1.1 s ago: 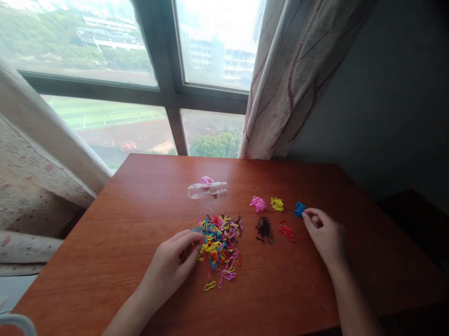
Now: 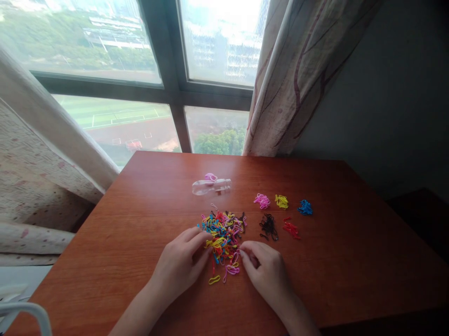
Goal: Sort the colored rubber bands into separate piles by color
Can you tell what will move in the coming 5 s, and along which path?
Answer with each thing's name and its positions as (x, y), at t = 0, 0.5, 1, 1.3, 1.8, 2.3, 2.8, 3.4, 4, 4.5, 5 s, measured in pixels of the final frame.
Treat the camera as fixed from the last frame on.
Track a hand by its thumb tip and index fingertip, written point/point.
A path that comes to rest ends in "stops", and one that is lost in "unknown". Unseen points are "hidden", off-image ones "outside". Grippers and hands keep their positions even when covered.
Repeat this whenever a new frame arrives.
yellow rubber band: (210, 243) (212, 241) (214, 241) (237, 222) (286, 195) hidden hidden hidden hidden hidden hidden
black rubber band: hidden hidden hidden hidden hidden hidden (243, 240) (242, 240) (268, 236) (266, 240) (262, 236)
left hand: (207, 246)/(213, 244) (204, 246)/(213, 248) (209, 246)/(212, 248) (235, 224)/(237, 226) (284, 200)/(285, 196) (226, 214)/(231, 211) (211, 220)/(214, 220) (212, 222)/(216, 221) (212, 223)/(217, 221) (212, 223)/(217, 221) (229, 241)/(239, 241)
right hand: (245, 251)/(240, 255) (245, 251)/(240, 254) (245, 250)/(240, 253) (245, 250)/(240, 252) (246, 250)/(239, 251) (246, 250)/(239, 252) (249, 245)/(244, 244) (248, 245)/(244, 249) (273, 235)/(270, 238) (271, 242)/(270, 250) (272, 236)/(269, 240)

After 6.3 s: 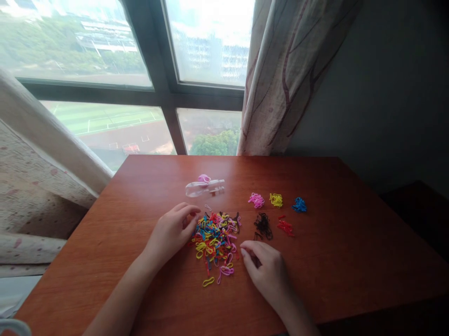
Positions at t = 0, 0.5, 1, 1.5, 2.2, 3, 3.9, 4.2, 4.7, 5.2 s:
blue rubber band: hidden hidden (193, 231) (194, 233) (230, 251) (305, 205) hidden hidden hidden hidden
left hand: (198, 218)/(199, 216) (195, 223)/(200, 224) (189, 227)/(196, 226) (189, 231)/(190, 235) (223, 253)/(228, 256) (201, 237)/(207, 239) (229, 232)/(234, 224) (212, 233)/(218, 229) (216, 233)/(225, 228) (221, 233)/(225, 235)
right hand: (246, 249)/(240, 252) (246, 249)/(240, 253) (246, 251)/(240, 254) (246, 249)/(240, 253) (235, 254)/(229, 256) (307, 204)/(307, 204) (248, 251)/(241, 250) stops

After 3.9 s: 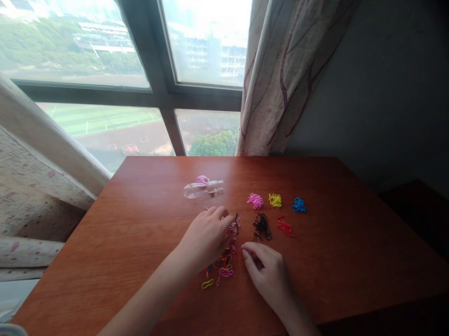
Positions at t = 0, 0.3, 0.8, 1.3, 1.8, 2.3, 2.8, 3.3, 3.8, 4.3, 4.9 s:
red rubber band: hidden hidden hidden hidden hidden (224, 229) (281, 220) (284, 220) hidden hidden hidden
left hand: (229, 234)/(234, 225) (211, 234)/(217, 230) (215, 234)/(224, 229) (220, 234)/(224, 236) (214, 232)/(219, 236) (219, 233)/(223, 236) (275, 223)/(278, 225) (264, 213)/(268, 213) (214, 234)/(220, 233) (198, 265)/(206, 269) (202, 273)/(205, 281)

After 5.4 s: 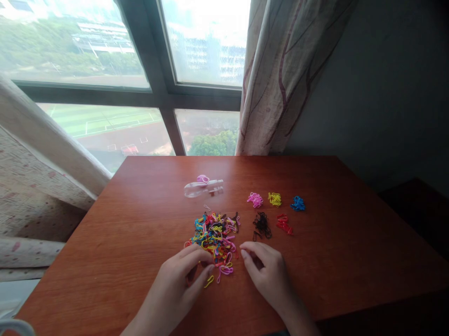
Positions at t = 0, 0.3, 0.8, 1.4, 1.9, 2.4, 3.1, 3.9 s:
red rubber band: (214, 266) (233, 262) (283, 225) hidden hidden hidden hidden hidden
yellow rubber band: hidden hidden hidden hidden hidden (209, 259) (209, 252) (274, 194)
left hand: (210, 266)/(213, 272) (225, 264)/(231, 268) (209, 265)/(215, 265) (203, 264)/(206, 266) (208, 260)/(209, 265) (204, 264)/(208, 265) (203, 258)/(206, 261) (275, 196)/(277, 193)
right hand: (246, 252)/(240, 252) (238, 267)/(233, 265) (287, 232)/(283, 231) (274, 241)/(269, 240) (263, 247)/(257, 246) stops

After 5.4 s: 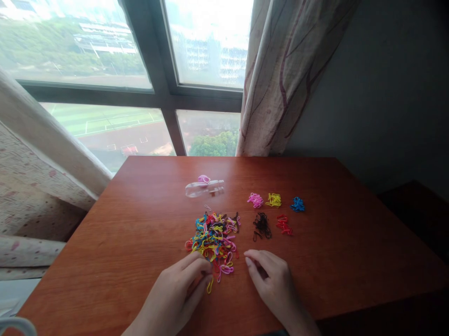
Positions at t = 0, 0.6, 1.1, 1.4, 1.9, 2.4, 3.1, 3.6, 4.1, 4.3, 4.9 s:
red rubber band: (214, 270) (286, 219) (284, 221) hidden hidden hidden hidden hidden hidden hidden hidden
yellow rubber band: (210, 286) (210, 286) (210, 286) (210, 286) (211, 282) (260, 227) (271, 203) (273, 203) hidden hidden hidden
left hand: (205, 272)/(210, 282) (280, 219)/(280, 222) (243, 220)/(247, 221) (207, 234)/(212, 233) (200, 238)/(205, 237) (197, 236)/(201, 237) (193, 234)/(198, 233) (195, 257)/(198, 253) (195, 258)/(199, 257) (193, 259)/(198, 257) (210, 247)/(212, 250)
right hand: (251, 260)/(244, 260) (250, 261)/(243, 265) (249, 262)/(241, 263) (241, 271)/(235, 273) (215, 292)/(216, 303) (264, 228)/(261, 232) (277, 203)/(275, 205) (254, 249)/(250, 252) (254, 250)/(249, 254) stops

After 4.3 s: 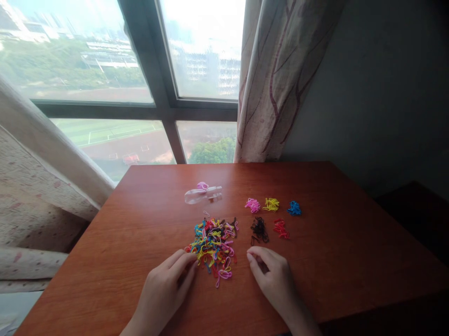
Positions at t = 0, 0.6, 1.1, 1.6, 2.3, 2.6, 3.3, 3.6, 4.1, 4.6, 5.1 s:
pink rubber band: hidden (210, 247) (266, 198) (260, 200) hidden hidden hidden hidden hidden hidden hidden
yellow rubber band: hidden hidden hidden hidden (192, 252) (195, 253) (194, 254) (199, 261) (226, 267) (227, 266) (242, 251)
left hand: (193, 265)/(198, 263) (208, 252)/(211, 255) (271, 201)/(269, 194) (267, 200)/(268, 199) (189, 254)/(193, 251) (192, 257)/(197, 252) (191, 260)/(195, 260) (197, 262)/(197, 264) (225, 266)/(221, 269) (227, 267)/(224, 269) (220, 260)/(221, 261)
right hand: (252, 255)/(247, 258) (251, 256)/(245, 260) (252, 255)/(245, 258) (252, 254)/(245, 257) (251, 255)/(245, 258) (251, 256)/(245, 258) (251, 256)/(246, 258) (248, 257)/(243, 261) (233, 267)/(228, 270) (234, 268)/(230, 268) (248, 254)/(243, 255)

